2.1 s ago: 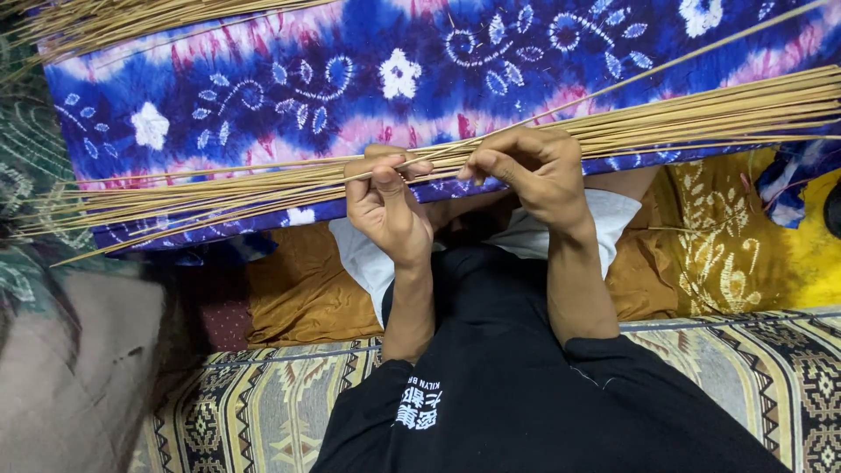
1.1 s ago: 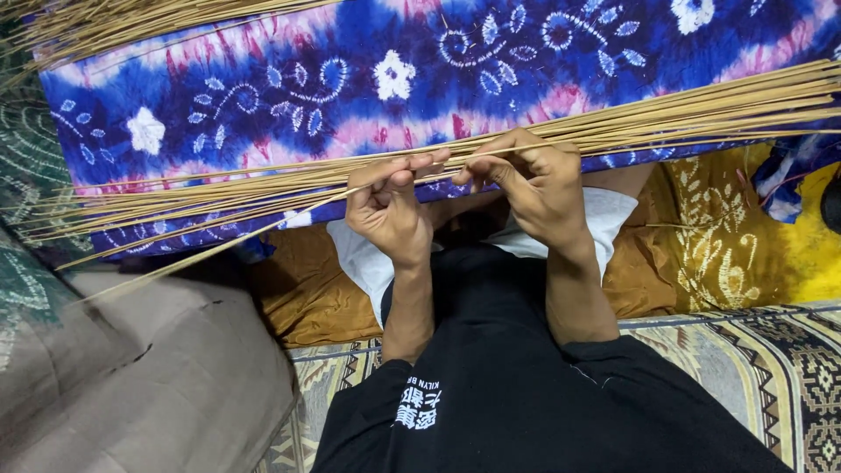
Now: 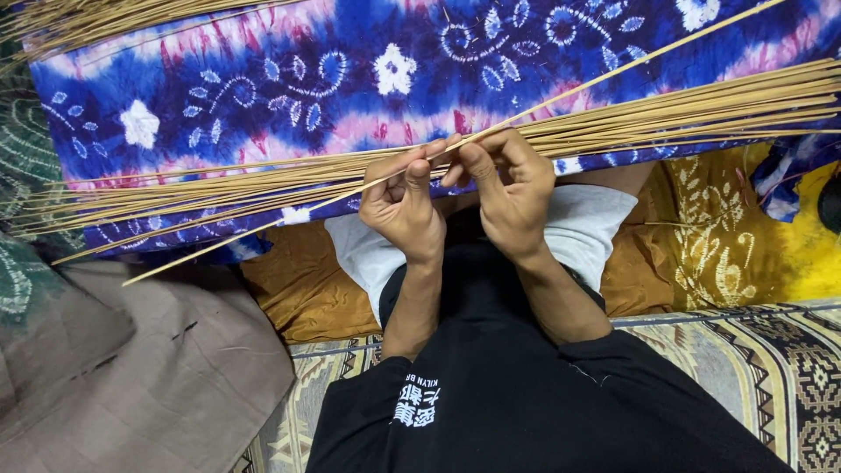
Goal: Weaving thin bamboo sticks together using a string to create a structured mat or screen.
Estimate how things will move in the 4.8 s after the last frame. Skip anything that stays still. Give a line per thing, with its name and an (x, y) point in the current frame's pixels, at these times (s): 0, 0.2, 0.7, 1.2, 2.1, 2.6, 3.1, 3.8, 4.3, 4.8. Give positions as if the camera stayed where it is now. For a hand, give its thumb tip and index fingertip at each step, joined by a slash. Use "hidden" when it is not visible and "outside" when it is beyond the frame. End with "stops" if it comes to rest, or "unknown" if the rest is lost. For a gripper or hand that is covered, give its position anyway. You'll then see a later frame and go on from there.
thin bamboo stick: (467, 141) (465, 141) (458, 153) (466, 138) (469, 138) (473, 137) (456, 137) (433, 145) (431, 148) (445, 150)
left hand: (419, 161)/(417, 155) (408, 163)/(408, 157) (439, 158)/(411, 139) (383, 147)/(370, 128) (422, 149)/(435, 133) (417, 142)/(419, 135) (382, 146)/(386, 146) (411, 144)/(414, 140) (430, 151)/(435, 147) (427, 168)/(433, 158)
right hand: (463, 144)/(460, 159) (453, 150)/(457, 163) (516, 138)/(497, 146) (497, 136)/(481, 142) (512, 123)/(501, 134) (515, 120)/(506, 129) (520, 117)/(513, 121) (499, 126)/(497, 132) (468, 140)/(468, 147) (472, 144)/(481, 156)

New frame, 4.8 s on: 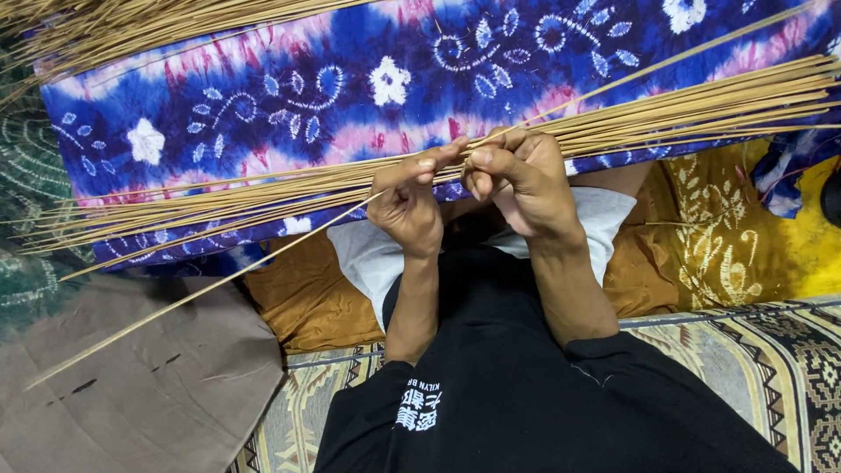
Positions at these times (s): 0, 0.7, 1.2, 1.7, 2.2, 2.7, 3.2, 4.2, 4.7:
thin bamboo stick: (440, 158) (439, 139) (417, 148) (407, 152) (395, 155) (378, 151) (366, 156) (358, 158) (341, 161)
left hand: (423, 176)/(428, 166) (365, 165)/(371, 157) (411, 146)/(400, 141) (428, 140)/(403, 132) (426, 142)/(402, 134) (417, 141)/(391, 131) (425, 141)/(396, 131) (406, 143)/(386, 148) (393, 143)/(375, 151)
right hand: (467, 151)/(476, 162) (548, 99)/(538, 115) (511, 120)/(502, 102) (501, 122)/(497, 100) (526, 119)/(500, 108) (498, 133)/(492, 122) (529, 115)/(503, 121) (538, 121)/(501, 127) (519, 122)/(509, 122)

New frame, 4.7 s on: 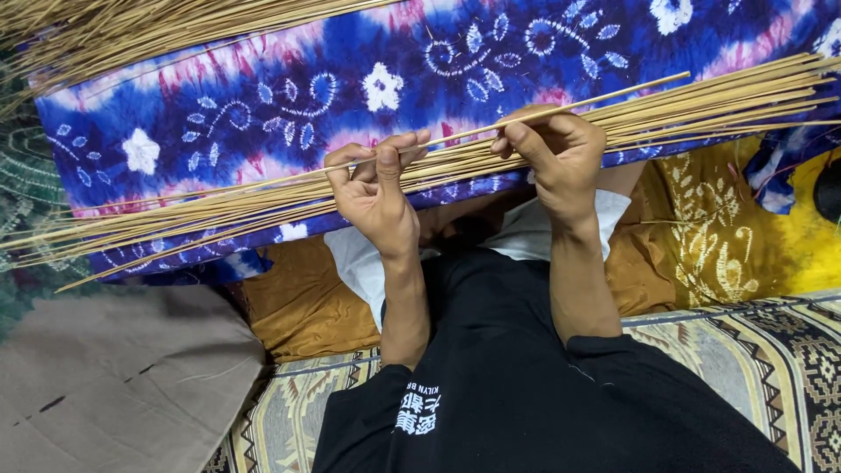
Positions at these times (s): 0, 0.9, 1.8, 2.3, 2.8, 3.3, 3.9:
thin bamboo stick: (335, 167) (316, 172) (244, 171) (240, 175) (233, 158) (235, 160) (278, 154)
left hand: (386, 148)/(368, 155) (389, 146)/(372, 153) (440, 132)/(418, 126) (431, 127)/(404, 113) (406, 132)/(390, 131) (401, 135)/(387, 137) (374, 123)/(362, 124)
right hand: (511, 125)/(501, 125) (511, 126)/(507, 131) (522, 103)/(508, 119) (577, 93)/(513, 99) (488, 138)/(489, 112) (501, 132)/(502, 117) (558, 77)/(567, 81)

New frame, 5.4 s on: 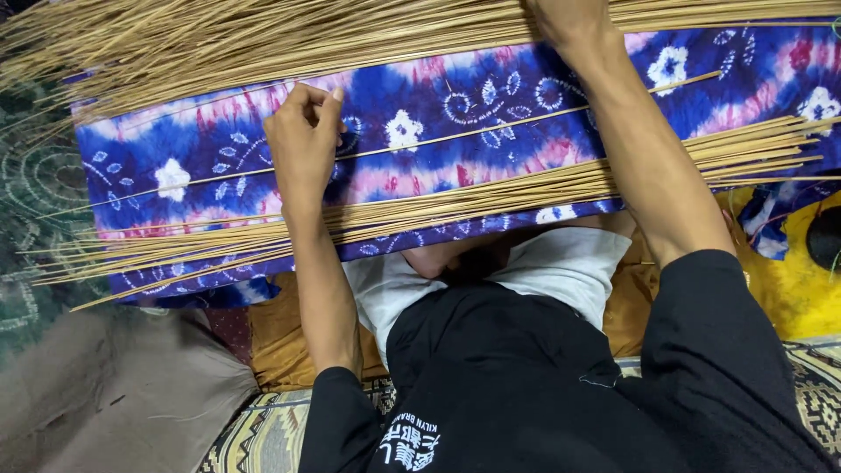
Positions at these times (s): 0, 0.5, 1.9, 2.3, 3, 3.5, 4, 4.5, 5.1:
thin bamboo stick: hidden hidden (561, 143) (545, 168) (531, 175) (519, 179) (507, 174) (490, 176) (476, 182)
left hand: (338, 91)/(336, 111) (322, 65)/(334, 38) (396, 182)/(428, 171) (391, 208)/(418, 198) (424, 198)/(448, 196) (432, 189)/(457, 191) (414, 185)/(444, 189) (417, 181)/(445, 183) (408, 190)/(434, 188)

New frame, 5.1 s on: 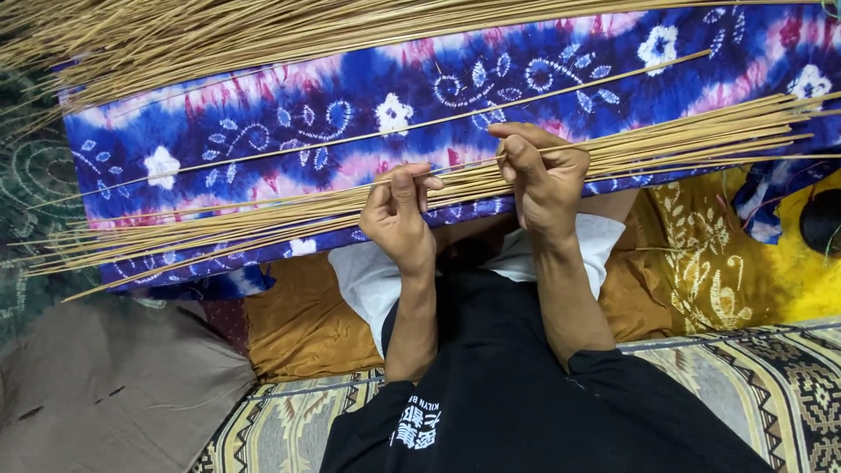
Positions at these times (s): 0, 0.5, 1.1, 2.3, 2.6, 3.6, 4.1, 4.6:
thin bamboo stick: (467, 164) (457, 160) (438, 155) (430, 171) (409, 181) (385, 179) (360, 187) (339, 189)
right hand: (507, 141)/(495, 126) (494, 137)/(482, 121) (507, 131)/(501, 119) (511, 133)/(503, 113) (495, 135)/(498, 112) (516, 133)/(507, 120) (501, 155)/(490, 158) (529, 142)/(506, 157)

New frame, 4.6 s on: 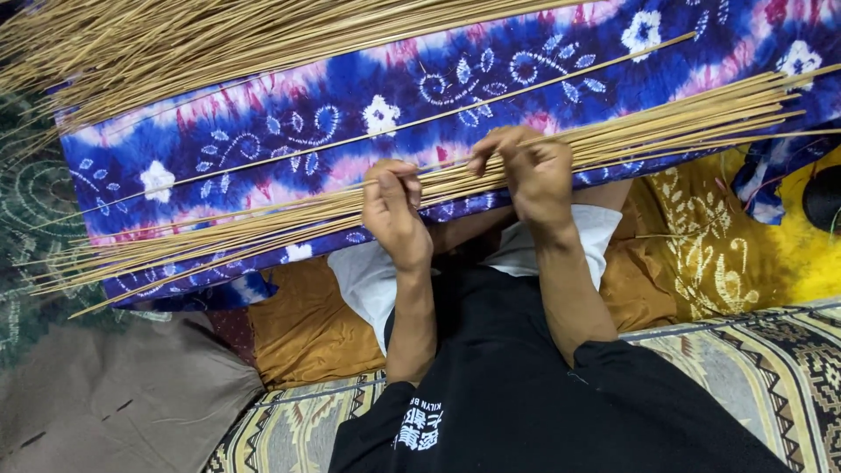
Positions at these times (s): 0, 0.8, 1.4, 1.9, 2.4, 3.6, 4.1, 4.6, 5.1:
thin bamboo stick: (328, 192) (302, 211) (285, 210) (273, 207) (275, 208) (274, 207) (267, 212) (266, 220) (299, 181)
left hand: (378, 173)/(409, 169) (412, 167)/(438, 165) (389, 175)/(401, 167) (384, 175)/(398, 167) (405, 178)/(418, 171) (395, 179)/(410, 172) (380, 178)/(396, 171) (402, 171)/(414, 166) (369, 155)/(379, 144)
right hand: (514, 134)/(493, 150) (500, 130)/(480, 147) (563, 143)/(481, 151) (492, 151)/(484, 147) (484, 159)/(478, 156) (497, 156)/(488, 153) (511, 157)/(496, 140) (489, 160)/(494, 133) (542, 111)/(546, 111)

